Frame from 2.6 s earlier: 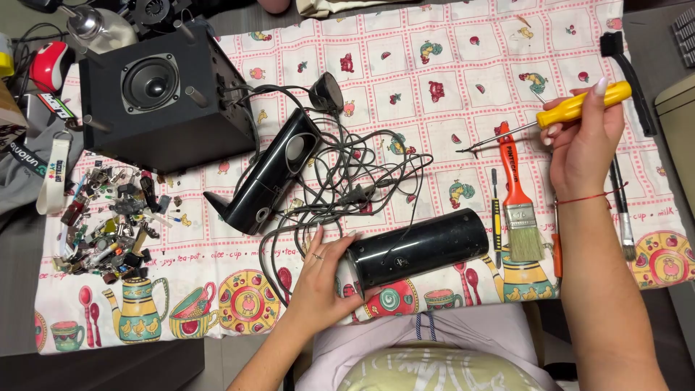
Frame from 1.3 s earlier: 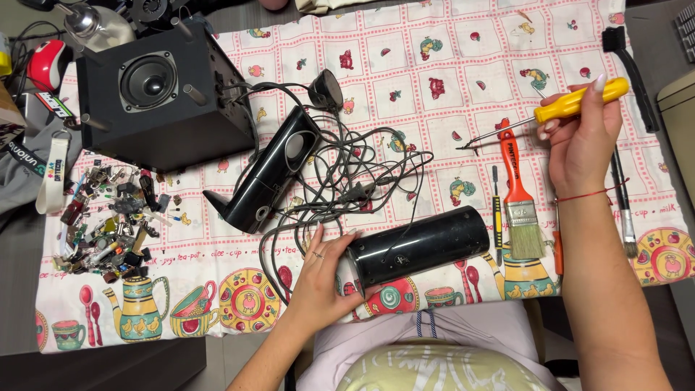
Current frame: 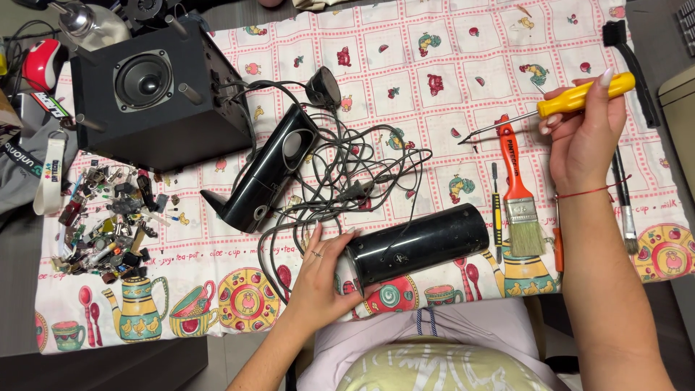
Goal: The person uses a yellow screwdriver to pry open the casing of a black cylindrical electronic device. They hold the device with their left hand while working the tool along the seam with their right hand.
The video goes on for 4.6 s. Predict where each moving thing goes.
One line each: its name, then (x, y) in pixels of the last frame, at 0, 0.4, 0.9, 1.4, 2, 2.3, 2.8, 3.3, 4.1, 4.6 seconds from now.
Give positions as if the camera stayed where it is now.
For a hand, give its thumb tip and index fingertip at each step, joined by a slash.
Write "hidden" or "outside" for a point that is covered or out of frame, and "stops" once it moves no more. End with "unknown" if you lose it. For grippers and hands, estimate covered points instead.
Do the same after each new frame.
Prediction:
small black screw: hidden hidden (475, 147) (476, 148) (476, 148) (476, 147) (477, 146) (476, 138) (473, 134) (471, 133)
right hand: (608, 74)/(585, 89) (617, 75)/(588, 88) (622, 72)/(594, 87) (619, 73)/(592, 87) (619, 71)/(592, 87) (620, 72)/(592, 87) (624, 72)/(594, 88) (627, 72)/(596, 87) (623, 74)/(594, 86) (619, 74)/(592, 86)

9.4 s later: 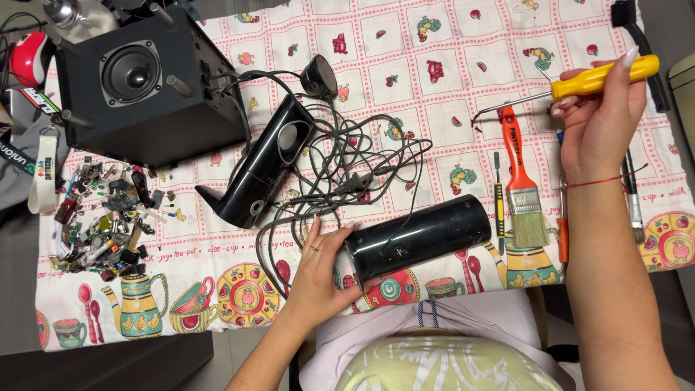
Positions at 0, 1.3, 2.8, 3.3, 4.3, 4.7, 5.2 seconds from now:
right hand: (634, 55)/(602, 70) (643, 55)/(612, 69) (644, 56)/(610, 71) (650, 57)/(614, 70) (643, 56)/(608, 74) (642, 58)/(610, 72) (629, 57)/(599, 71)

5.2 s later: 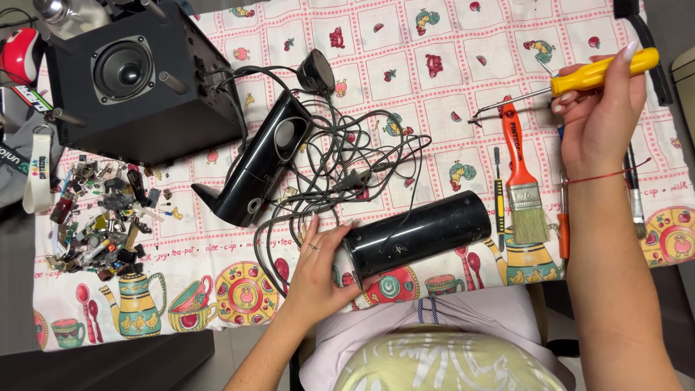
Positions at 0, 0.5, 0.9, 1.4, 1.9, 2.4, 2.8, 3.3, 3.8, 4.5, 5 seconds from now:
yellow-handled screwdriver: (579, 79) (581, 80) (586, 78) (565, 81) (570, 78) (572, 78) (568, 79) (565, 81) (567, 95) (442, 231) (443, 233)
black cylindrical speaker: (418, 232) (418, 233) (418, 233) (419, 233) (418, 233) (418, 233) (418, 233) (418, 232) (420, 238) (411, 247) (412, 246)
small black screw: (477, 114) (478, 118) (486, 112) (472, 119) (471, 114) (473, 111) (472, 115) (471, 120) (468, 125) stops
left hand: (378, 278)/(350, 226) (378, 279)/(350, 225) (378, 279)/(350, 225) (378, 278)/(350, 226) (378, 278)/(351, 226) (379, 279)/(350, 225) (376, 278)/(351, 226) (378, 278)/(351, 227) (365, 280)/(353, 229) (364, 283)/(346, 245) (363, 283)/(344, 246)
right hand: (632, 49)/(601, 64) (636, 47)/(602, 66) (637, 48)/(615, 62) (606, 49)/(587, 66) (618, 50)/(590, 66) (620, 51)/(594, 65) (611, 51)/(593, 67) (611, 49)/(586, 69) (614, 60)/(579, 80) (472, 221)/(469, 213) (471, 226)/(472, 213)

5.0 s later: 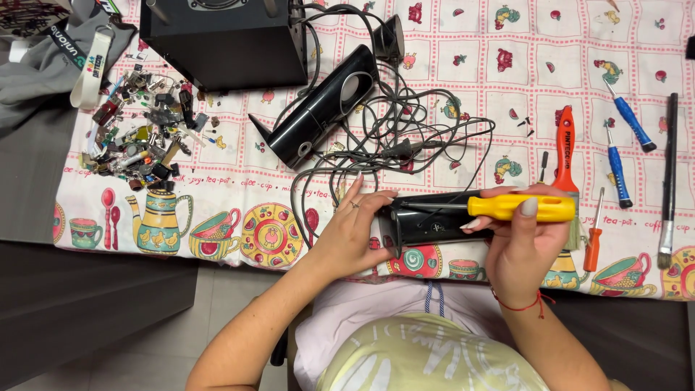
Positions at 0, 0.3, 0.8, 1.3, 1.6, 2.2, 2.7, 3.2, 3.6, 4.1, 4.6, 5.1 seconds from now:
yellow-handled screwdriver: (496, 206) (494, 215) (484, 228) (468, 249) (463, 258) (466, 258) (472, 257) (475, 256) (466, 264) (470, 261) (479, 264) (470, 285)
right hand: (532, 200)/(529, 193) (523, 211)/(526, 202) (500, 236)/(513, 220) (472, 273)/(485, 241) (459, 285)/(471, 252) (463, 284)/(476, 251) (475, 281)/(493, 251) (480, 281)/(499, 250) (469, 288)/(479, 269) (474, 276)/(488, 263) (488, 273)/(500, 261) (460, 306)/(486, 281)

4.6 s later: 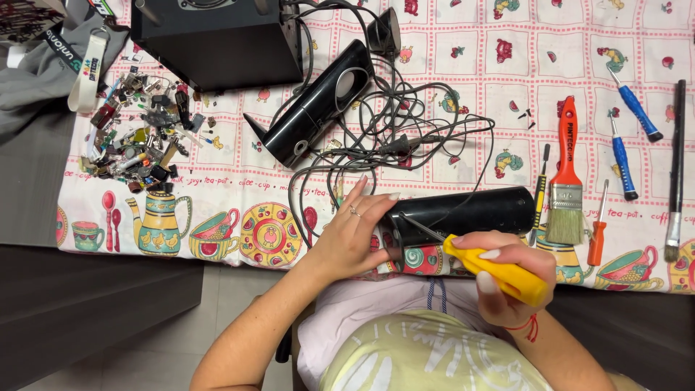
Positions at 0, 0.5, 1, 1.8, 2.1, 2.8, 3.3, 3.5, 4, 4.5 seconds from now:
yellow-handled screwdriver: (477, 261) (468, 283) (462, 270) (463, 260) (458, 267) (452, 258) (449, 265) (447, 258) (454, 251) (456, 250)
black cylindrical speaker: (459, 216) (447, 203) (445, 201) (442, 193) stops
left hand: (399, 247)/(393, 201) (399, 241)/(393, 211) (394, 237)/(391, 203) stops
right hand: (486, 270)/(499, 258) (457, 304)/(483, 279) (467, 298)/(480, 280) (456, 283)/(483, 257) (473, 298)/(462, 281) (444, 300)/(463, 263) (435, 285)/(463, 264) (445, 291)/(472, 252) (448, 282)/(482, 242) (454, 276)/(484, 247)

